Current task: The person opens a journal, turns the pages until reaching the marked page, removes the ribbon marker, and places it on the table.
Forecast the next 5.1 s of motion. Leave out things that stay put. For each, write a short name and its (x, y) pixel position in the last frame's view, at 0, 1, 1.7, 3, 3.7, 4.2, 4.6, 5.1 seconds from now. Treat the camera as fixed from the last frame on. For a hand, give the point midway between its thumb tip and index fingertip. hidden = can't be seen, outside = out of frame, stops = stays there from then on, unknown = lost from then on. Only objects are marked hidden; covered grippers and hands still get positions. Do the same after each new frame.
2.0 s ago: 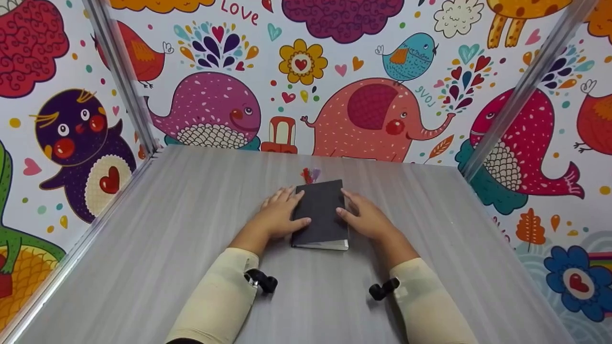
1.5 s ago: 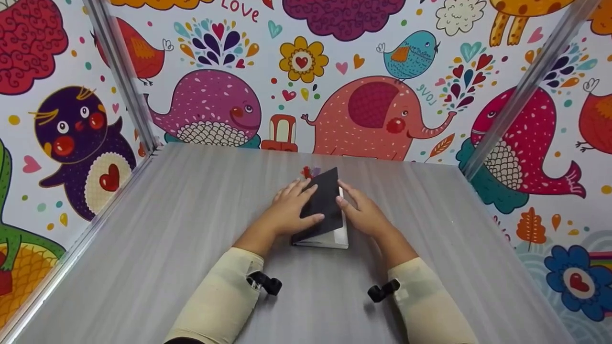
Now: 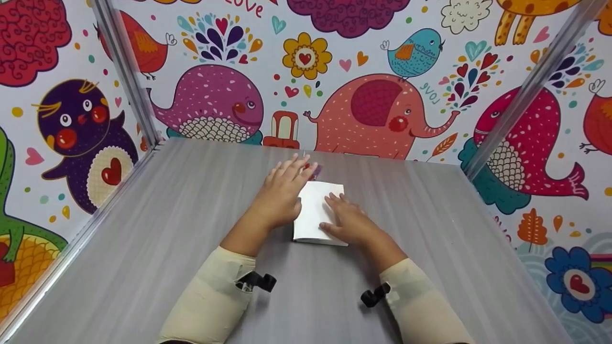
black journal with white pages: (316, 211) (297, 208) stops
left hand: (307, 184) (282, 208) unknown
right hand: (322, 215) (319, 223) (318, 223) (326, 237) (335, 236) (332, 222) (327, 211) (323, 209)

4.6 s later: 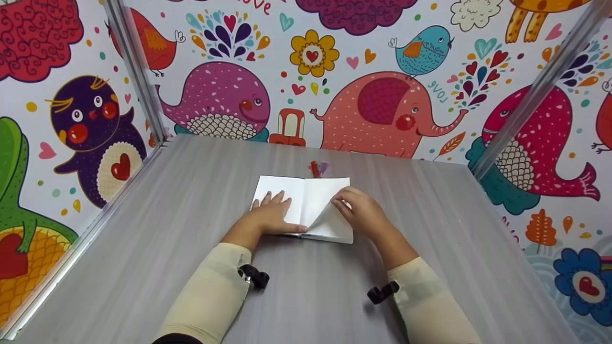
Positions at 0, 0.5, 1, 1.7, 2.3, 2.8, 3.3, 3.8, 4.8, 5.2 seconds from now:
left hand: (298, 217) (302, 218) (304, 211) (302, 199) (302, 197) unknown
right hand: (332, 209) (328, 206) (328, 202) (330, 206) (329, 218) (328, 223) unknown

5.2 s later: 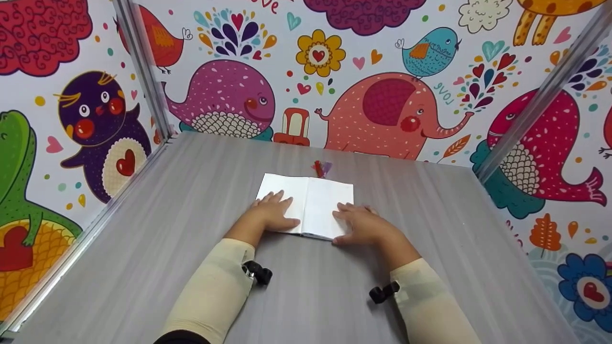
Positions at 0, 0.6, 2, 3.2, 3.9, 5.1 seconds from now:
right hand: (332, 231) (335, 231) (338, 210) (336, 207) (336, 219) (337, 221)

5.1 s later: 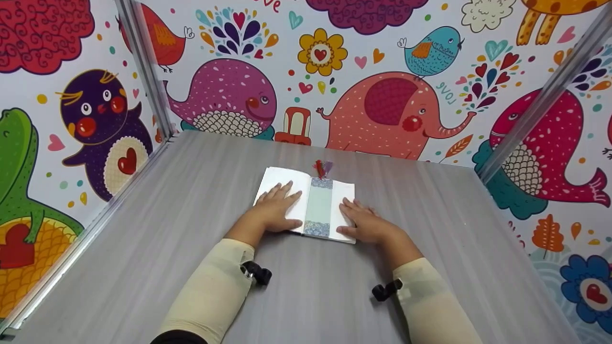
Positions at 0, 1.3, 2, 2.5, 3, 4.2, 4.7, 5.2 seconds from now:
pale green bookmark with red ribbon: (319, 206) (317, 204) (320, 205) (337, 209) (340, 210) (346, 207) (358, 204) (372, 210)
right hand: (338, 220) (320, 211) (307, 210) (324, 213) (333, 200) (357, 204) (368, 201) (382, 205)

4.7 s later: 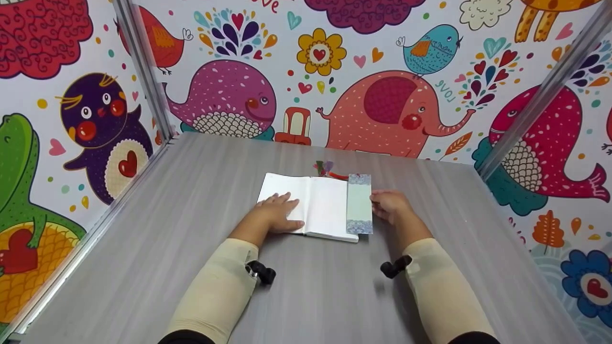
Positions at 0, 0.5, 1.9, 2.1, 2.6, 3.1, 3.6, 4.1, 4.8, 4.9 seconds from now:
pale green bookmark with red ribbon: (360, 204) (374, 209) stops
right hand: (369, 200) (383, 204) (345, 204) (336, 212) (332, 219) (334, 221) (339, 228) (346, 225) (346, 213) (346, 211)

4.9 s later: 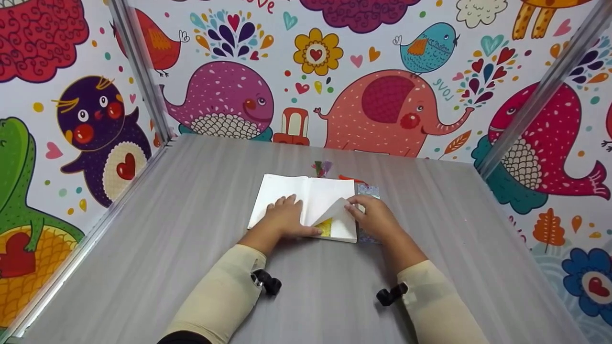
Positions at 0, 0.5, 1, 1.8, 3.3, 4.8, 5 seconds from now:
yellow bookmark with purple ribbon: (324, 226) (324, 226) (324, 226) (324, 226) (324, 226) (329, 210) (332, 212)
left hand: (310, 219) (310, 217) (312, 203) (307, 199) unknown
right hand: (344, 211) (342, 207) (341, 209) (336, 222) (335, 222) (324, 223) (327, 225)

